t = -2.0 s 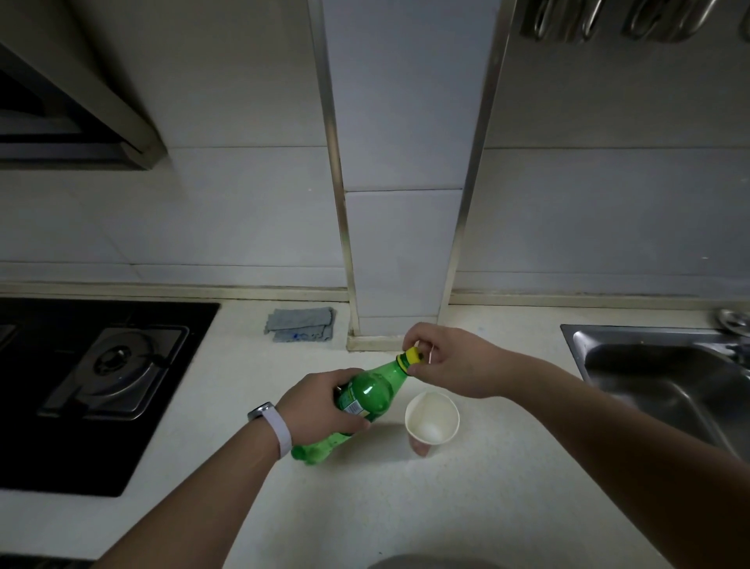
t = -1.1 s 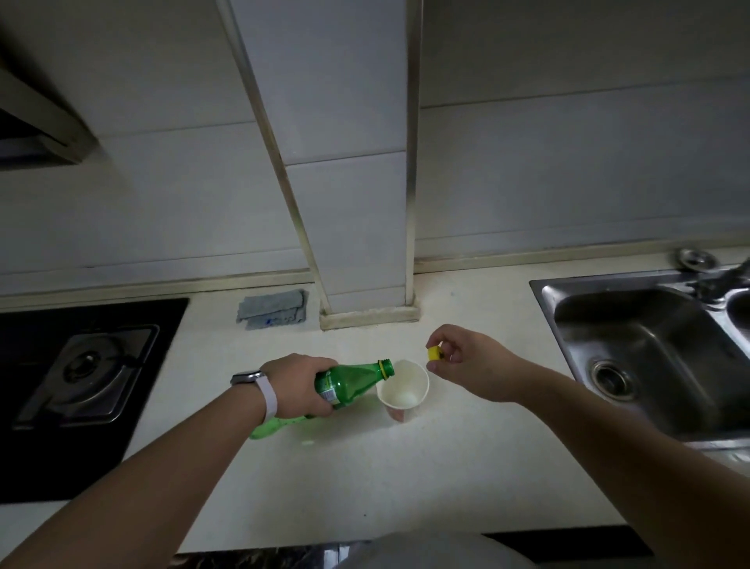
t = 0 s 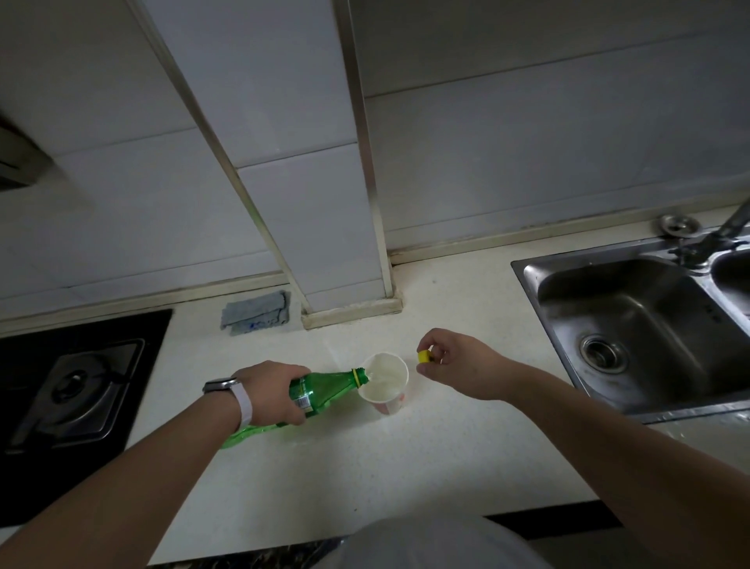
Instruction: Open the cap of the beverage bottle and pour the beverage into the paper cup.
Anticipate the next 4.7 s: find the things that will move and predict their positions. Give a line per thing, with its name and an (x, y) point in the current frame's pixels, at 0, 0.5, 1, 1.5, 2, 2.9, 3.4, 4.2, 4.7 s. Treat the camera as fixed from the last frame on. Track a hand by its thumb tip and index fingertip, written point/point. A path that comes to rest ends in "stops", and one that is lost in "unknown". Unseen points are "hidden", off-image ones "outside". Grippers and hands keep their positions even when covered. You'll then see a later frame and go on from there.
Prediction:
green soda bottle: (299, 398) (293, 396) (292, 401) (298, 395) (303, 401) (274, 414) (267, 419) (260, 418) (273, 407)
yellow bottle cap: (423, 355) (415, 350) (408, 357) (412, 362) (350, 345) (295, 369) (291, 381) (297, 376) (321, 362)
left hand: (305, 418)/(312, 390) (299, 418)/(306, 387) (299, 423)/(305, 390) (314, 415)/(319, 371) (320, 424)/(318, 371) (290, 438)/(288, 380) (282, 444)/(288, 384) (276, 439)/(278, 390) (288, 427)/(294, 375)
right hand: (416, 364)/(419, 353) (408, 358)/(411, 347) (402, 365)/(404, 355) (405, 369)/(410, 358) (349, 355)/(339, 334) (281, 376)/(303, 365) (270, 378)/(295, 361) (282, 379)/(305, 375) (308, 364)/(320, 363)

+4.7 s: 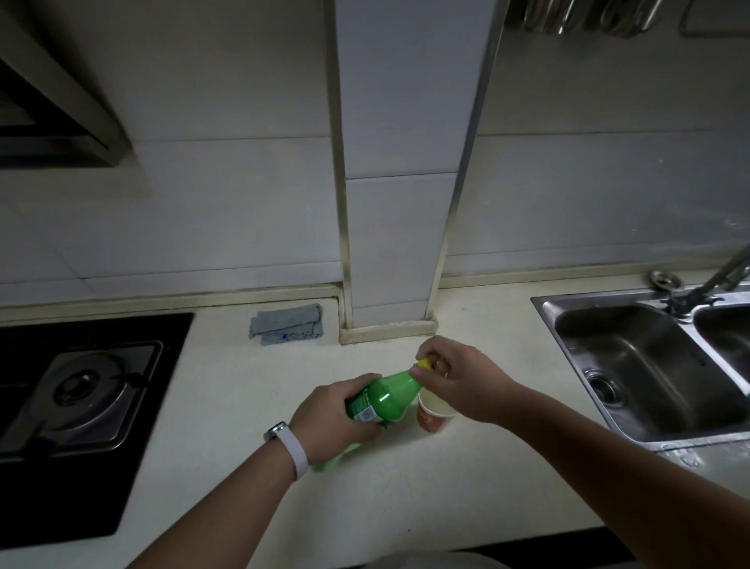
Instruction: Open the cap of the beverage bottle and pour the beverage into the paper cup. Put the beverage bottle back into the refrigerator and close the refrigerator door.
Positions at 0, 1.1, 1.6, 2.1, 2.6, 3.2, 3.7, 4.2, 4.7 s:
green soda bottle: (368, 409) (439, 327) (427, 327) (143, 526) outside hidden hidden hidden hidden
yellow bottle cap: (423, 366) (413, 236) (382, 224) outside hidden hidden hidden hidden hidden
left hand: (384, 430)/(389, 378) (450, 335)/(436, 298) (452, 332)/(408, 297) (179, 559)/(92, 502) unknown
right hand: (413, 367)/(419, 367) (458, 342)/(450, 349) (428, 358)/(404, 385) (229, 531)/(198, 563) outside unknown

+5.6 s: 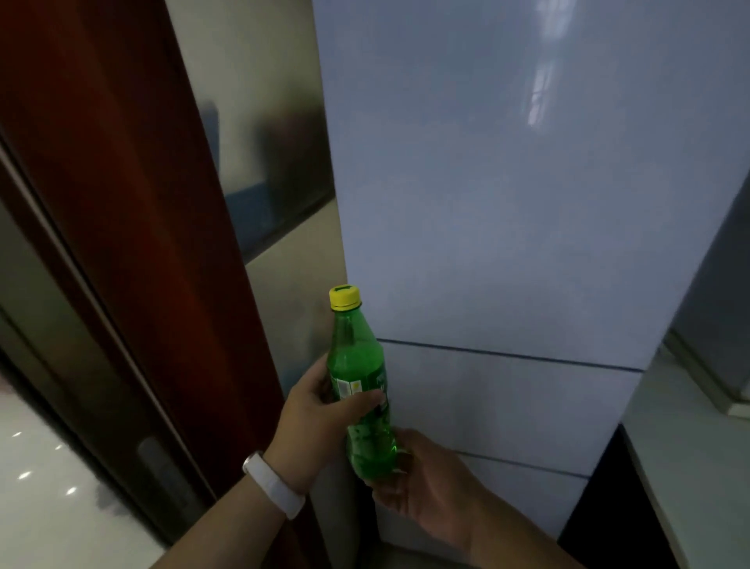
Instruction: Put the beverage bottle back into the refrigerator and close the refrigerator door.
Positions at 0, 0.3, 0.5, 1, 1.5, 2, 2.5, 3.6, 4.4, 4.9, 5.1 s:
green soda bottle: (360, 386) (348, 343) (339, 324) (319, 284) (305, 283) (275, 300) (217, 344) outside hidden hidden hidden
yellow bottle cap: (345, 297) (328, 260) (320, 241) (299, 198) (278, 197) (242, 201) (183, 220) hidden hidden hidden hidden
white upper refrigerator door: (521, 170) (521, 170) (521, 170) (483, 133) (460, 141) (457, 151) (522, 162) outside outside outside outside
left hand: (382, 402)/(368, 362) (369, 351)/(352, 322) (356, 330)/(344, 301) (340, 289)/(325, 263) (334, 290)/(314, 260) (301, 306)/(282, 271) (234, 363)/(238, 315) unknown
right hand: (385, 439)/(364, 450) (381, 373)/(382, 379) (365, 322)/(363, 308) (338, 286)/(331, 266) (334, 279)/(326, 254) (341, 296)/(331, 280) (343, 357)/(346, 346) outside unknown

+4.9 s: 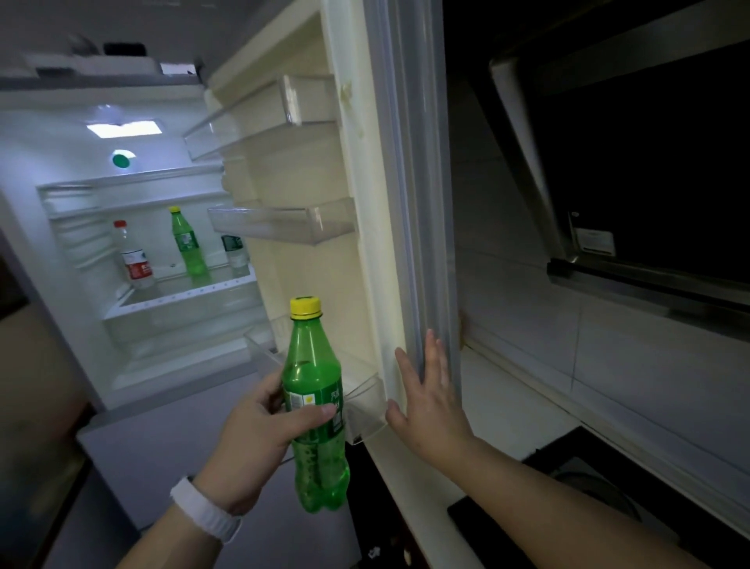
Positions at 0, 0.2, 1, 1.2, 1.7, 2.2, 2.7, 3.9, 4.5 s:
green soda bottle: (314, 407) (310, 408) (167, 397) (141, 391) (111, 322) (140, 285) (149, 255) (176, 249) (178, 250)
yellow bottle cap: (305, 307) (293, 309) (126, 318) (84, 314) (75, 254) (114, 230) (125, 209) (160, 213) (162, 212)
white upper refrigerator door: (334, 211) (303, 218) stops
left hand: (332, 419)/(327, 374) (330, 415)/(319, 379) (166, 399)/(171, 370) (124, 388)/(128, 364) (107, 317)/(103, 303) (144, 275)/(137, 268) (152, 252)/(145, 242) (179, 246)/(173, 241) (167, 256)/(155, 255)
right hand: (391, 398)/(400, 345) (394, 412)/(398, 365) (186, 436)/(179, 445) (151, 410)/(143, 425) (128, 348)/(115, 361) (160, 301)/(153, 309) (170, 271)/(165, 278) (180, 251)/(177, 262) (177, 259)/(178, 265)

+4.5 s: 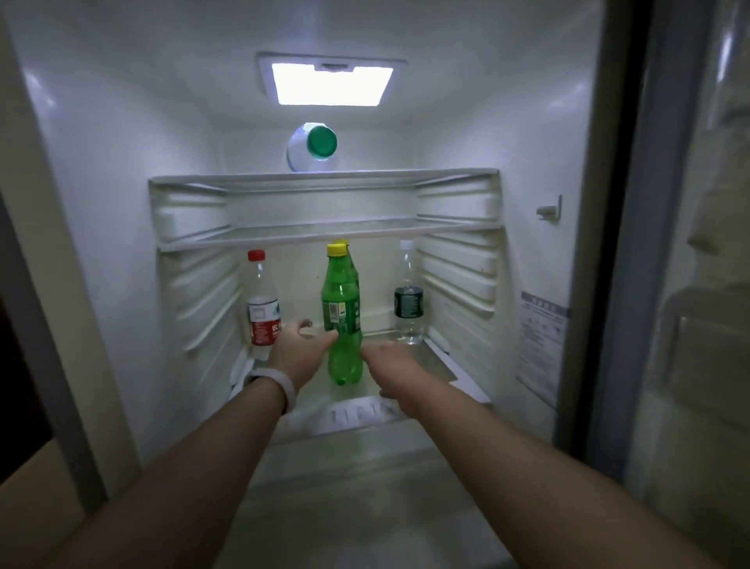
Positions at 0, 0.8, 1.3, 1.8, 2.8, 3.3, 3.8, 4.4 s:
white upper refrigerator door: (709, 293) (709, 293) (709, 293) (709, 293) outside outside outside outside
left hand: (336, 333)/(310, 322) outside unknown
right hand: (360, 347)/(361, 360) outside/(374, 556) outside unknown

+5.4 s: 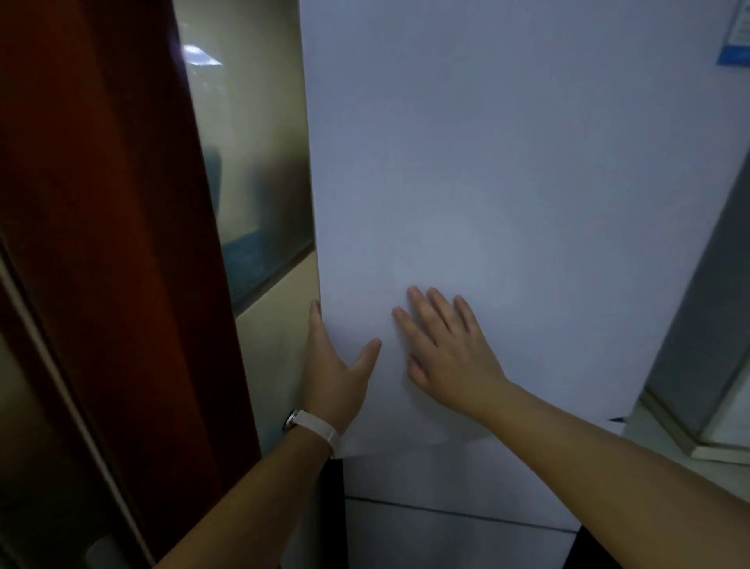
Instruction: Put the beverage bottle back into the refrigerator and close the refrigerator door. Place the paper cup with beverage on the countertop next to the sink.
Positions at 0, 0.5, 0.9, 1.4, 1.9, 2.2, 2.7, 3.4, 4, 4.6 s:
white upper refrigerator door: (504, 211) (489, 207) (474, 216) (495, 219) (495, 219) (495, 219) (495, 219) hidden hidden hidden
left hand: (377, 340)/(322, 293) (383, 297)/(339, 270) (381, 291)/(342, 268) (389, 341)/(359, 312) (436, 555)/(437, 517) outside unknown
right hand: (417, 356)/(404, 304) (409, 322)/(394, 285) (407, 309)/(394, 277) (426, 354)/(427, 336) (555, 554)/outside outside unknown

